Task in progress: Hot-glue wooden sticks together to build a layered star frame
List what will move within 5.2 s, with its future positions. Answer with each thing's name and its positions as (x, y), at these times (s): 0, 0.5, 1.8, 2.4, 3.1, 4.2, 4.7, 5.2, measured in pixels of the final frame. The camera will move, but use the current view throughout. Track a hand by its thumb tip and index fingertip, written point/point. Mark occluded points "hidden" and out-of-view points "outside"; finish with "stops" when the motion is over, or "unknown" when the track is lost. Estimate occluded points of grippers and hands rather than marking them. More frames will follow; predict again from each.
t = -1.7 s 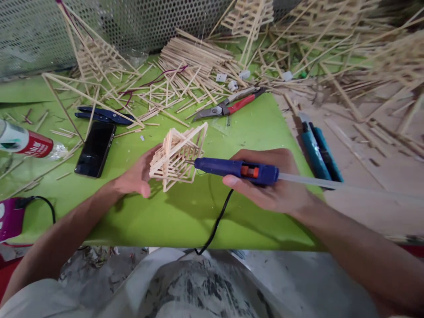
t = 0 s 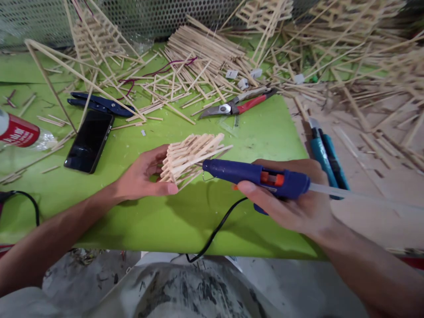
layered wooden stick star frame: (189, 159) (191, 159) (191, 160) (188, 158) (182, 155) (183, 154) (187, 157) (189, 158)
blue hot glue gun: (257, 177) (246, 170) (240, 169) (256, 168) hidden (250, 168) (242, 168) (235, 167)
left hand: (180, 195)/(192, 152) (187, 185)/(191, 155) (191, 168)/(190, 159) (184, 164)/(183, 163) (167, 157)/(173, 161) (170, 164)/(179, 155) (180, 171)/(185, 158) (179, 172)/(188, 157)
right hand: (234, 182)/(259, 199) (228, 173)/(255, 197) (222, 174)/(247, 200) (236, 171)/(234, 185) unknown

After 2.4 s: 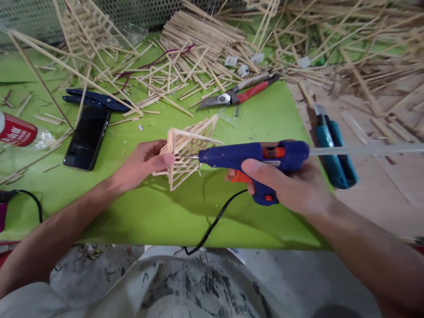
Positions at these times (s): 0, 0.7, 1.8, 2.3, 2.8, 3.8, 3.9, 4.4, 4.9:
blue hot glue gun: (255, 158) hidden (249, 158) (240, 159) (233, 159) stops
left hand: (180, 157)/(181, 157) (164, 151)/(171, 155) (166, 158)/(177, 149) (176, 165)/(183, 152) (175, 166)/(186, 151) (178, 166)/(184, 155) (178, 164)/(184, 155) (182, 159)/(183, 156) (184, 161)/(186, 155)

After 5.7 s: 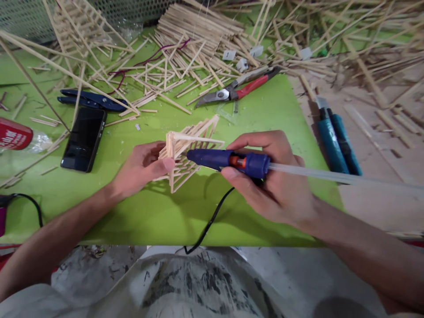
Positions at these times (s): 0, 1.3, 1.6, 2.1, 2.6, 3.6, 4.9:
right hand: (218, 171)/(225, 153) (218, 173)/(223, 156) (216, 173)/(220, 154) (218, 171)/(222, 153) (217, 170)/(225, 152) (217, 171)/(221, 153) (217, 179)/(220, 159)

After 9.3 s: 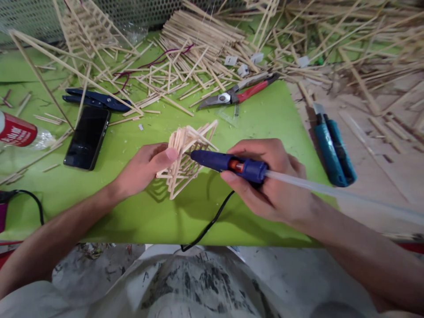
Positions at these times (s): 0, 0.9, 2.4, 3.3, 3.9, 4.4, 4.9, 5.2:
layered wooden stick star frame: (185, 157) (185, 157) (190, 148) (194, 148) stops
left hand: (178, 147)/(170, 169) (178, 149)/(170, 168) (192, 183)/(183, 165) (187, 185)/(182, 136) (183, 180)/(179, 136) (179, 180)/(183, 136) (182, 182)/(185, 136) (181, 182)/(184, 143)
right hand: (221, 174)/(224, 155) (218, 174)/(224, 154) (219, 171)/(224, 156) (224, 167)/(228, 151) (225, 168)/(233, 151) (227, 168)/(233, 152) (225, 172)/(229, 157) (225, 172)/(231, 156)

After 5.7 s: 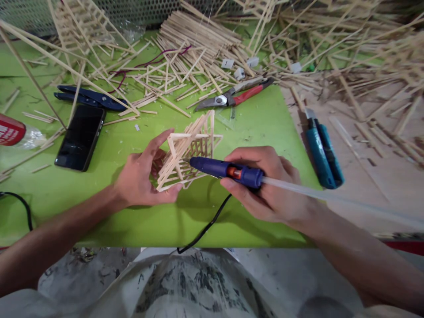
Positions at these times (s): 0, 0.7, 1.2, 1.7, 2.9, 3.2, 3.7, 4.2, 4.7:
blue hot glue gun: (227, 170) (229, 171) (229, 173) (232, 171) (226, 175) (230, 174) (229, 172) (227, 175) (215, 186)
left hand: (177, 184)/(178, 134) (177, 185)/(178, 152) (180, 185)/(182, 141) stops
right hand: (219, 179)/(219, 161) (220, 183)/(220, 165) (220, 183)/(220, 167) (226, 180)/(230, 163) (222, 183)/(222, 168) (223, 183)/(222, 167) (222, 182)/(222, 165) (218, 185)/(221, 171) (213, 192)/(213, 185)

